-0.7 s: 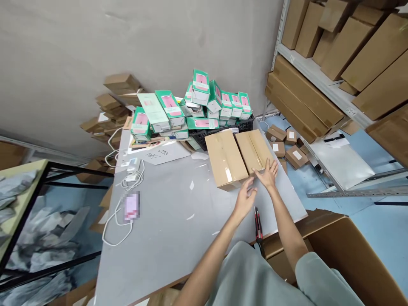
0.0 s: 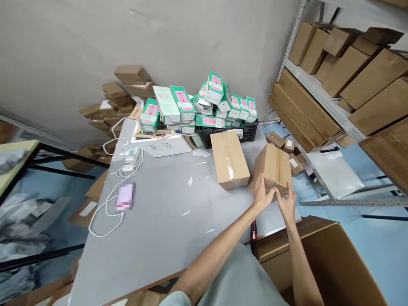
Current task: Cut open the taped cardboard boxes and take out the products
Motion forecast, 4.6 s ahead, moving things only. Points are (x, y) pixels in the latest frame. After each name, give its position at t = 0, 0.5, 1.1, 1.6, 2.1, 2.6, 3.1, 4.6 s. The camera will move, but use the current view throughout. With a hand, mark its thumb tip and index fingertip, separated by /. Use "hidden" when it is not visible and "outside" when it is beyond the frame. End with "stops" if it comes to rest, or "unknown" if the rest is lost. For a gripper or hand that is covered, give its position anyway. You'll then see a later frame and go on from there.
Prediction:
long taped cardboard box: (273, 168) (219, 240) (178, 250) (181, 237) (182, 228) (173, 235) (177, 238) (179, 232)
left hand: (275, 187)/(263, 173) (212, 219)/(215, 210) (132, 251)/(147, 242) (149, 273)/(153, 258) unknown
right hand: (274, 190)/(286, 183) outside/(210, 257) (197, 266)/(208, 245) (208, 244)/(213, 237) (213, 226)/(215, 220) (208, 237)/(213, 226) (212, 226)/(215, 223) (205, 248)/(211, 239)

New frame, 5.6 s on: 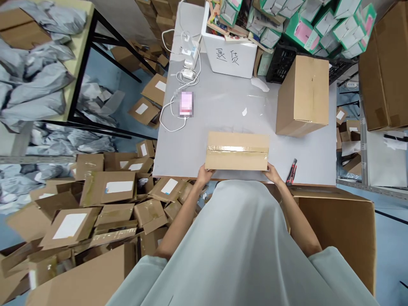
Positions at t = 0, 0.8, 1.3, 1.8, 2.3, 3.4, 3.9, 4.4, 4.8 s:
long taped cardboard box: (237, 151) (236, 147) (236, 146) (236, 150) (238, 153) (233, 150) (234, 148) (233, 151) (230, 130)
left hand: (219, 164)/(215, 162) (208, 150)/(211, 154) (217, 166)/(215, 160) (207, 150)/(207, 149) (202, 150)/(209, 154) (207, 151)/(207, 143) (212, 162)/(214, 157) (212, 122)/(218, 129) (195, 114)/(206, 117)

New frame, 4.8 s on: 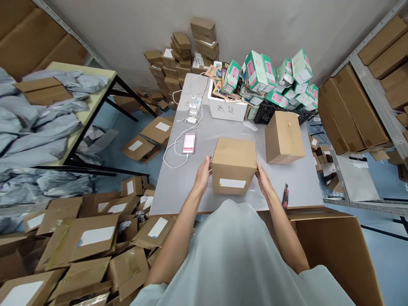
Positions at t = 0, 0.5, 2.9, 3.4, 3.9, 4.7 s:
long taped cardboard box: (234, 166) (233, 167) (223, 170) (232, 176) (246, 183) (241, 181)
red and black utility knife: (286, 196) (286, 196) (286, 196) (286, 196) (286, 194) (275, 171)
left hand: (208, 156)/(213, 156) (213, 173)/(214, 168) (210, 159)/(200, 157) (201, 172)/(205, 177) (222, 178)/(219, 173) (229, 191)/(226, 176)
right hand: (258, 162)/(249, 160) (250, 174)/(246, 165) unknown

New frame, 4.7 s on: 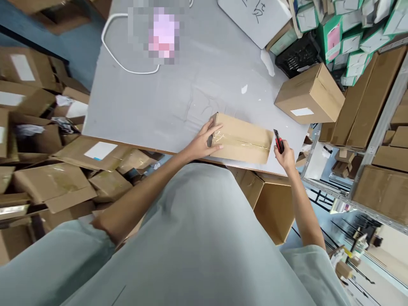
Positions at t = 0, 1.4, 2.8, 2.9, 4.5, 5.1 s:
long taped cardboard box: (242, 139) (234, 141) (243, 142) (243, 141) (251, 153) (251, 157)
red and black utility knife: (279, 143) (224, 140) (276, 154) (275, 153) (290, 156) (247, 174)
left hand: (225, 147)/(222, 125) (222, 151)/(223, 127) (236, 149)/(217, 124) (237, 149)/(216, 125) (230, 143)/(232, 128) (238, 143)/(242, 136)
right hand: (275, 146)/(276, 144) (226, 142)/(234, 140) (271, 154)/(270, 150) (269, 153)/(268, 150) (284, 153)/(284, 158) (246, 179)/(247, 165)

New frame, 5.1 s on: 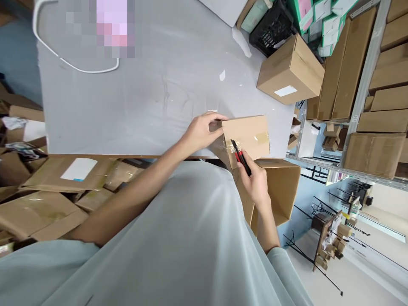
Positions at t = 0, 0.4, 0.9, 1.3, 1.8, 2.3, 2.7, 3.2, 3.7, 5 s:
long taped cardboard box: (242, 141) (243, 139) (242, 138) (242, 138) (244, 138) (226, 126) (229, 124) (227, 123) (222, 124) (229, 122)
red and black utility knife: (241, 158) (236, 156) (229, 149) (228, 152) (269, 164) (255, 147) (256, 139) (259, 140) (254, 139) (253, 135)
left hand: (226, 129)/(229, 122) (224, 129)/(228, 121) (223, 130)/(228, 122) (222, 130)/(227, 122) (223, 128)/(225, 119) (207, 96)/(202, 90) (252, 121)/(257, 107) (251, 125)/(254, 111) (252, 125)/(254, 116) (249, 117)/(252, 115)
right hand: (241, 164)/(240, 150) (237, 162)/(234, 147) (233, 166)/(232, 147) (238, 171)/(233, 152) (262, 164)/(264, 159) (252, 144)/(251, 151) (251, 141)/(250, 146) (259, 144)/(255, 135) (255, 144)/(254, 133) (255, 146)/(253, 132)

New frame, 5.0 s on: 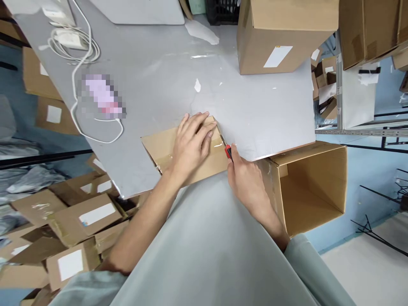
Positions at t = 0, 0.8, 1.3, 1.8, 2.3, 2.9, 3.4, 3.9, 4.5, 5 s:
long taped cardboard box: (185, 153) (184, 153) (184, 153) (184, 153) (190, 153) (198, 153) (174, 155) (220, 140) (207, 146) (205, 147)
red and black utility knife: (228, 150) (225, 152) (229, 152) (226, 146) (231, 156) (255, 155) (257, 144) (259, 133) (200, 154) (197, 152)
left hand: (210, 133)/(218, 126) (211, 133)/(217, 126) (210, 133)/(217, 126) (210, 133)/(218, 124) (216, 134)/(223, 127) (177, 152)/(156, 130) (108, 166)/(119, 164) unknown
right hand: (232, 164)/(230, 144) (232, 167)/(230, 147) (235, 167)/(233, 147) (234, 163)/(230, 144) (237, 175)/(235, 156) (250, 162)/(254, 162) unknown

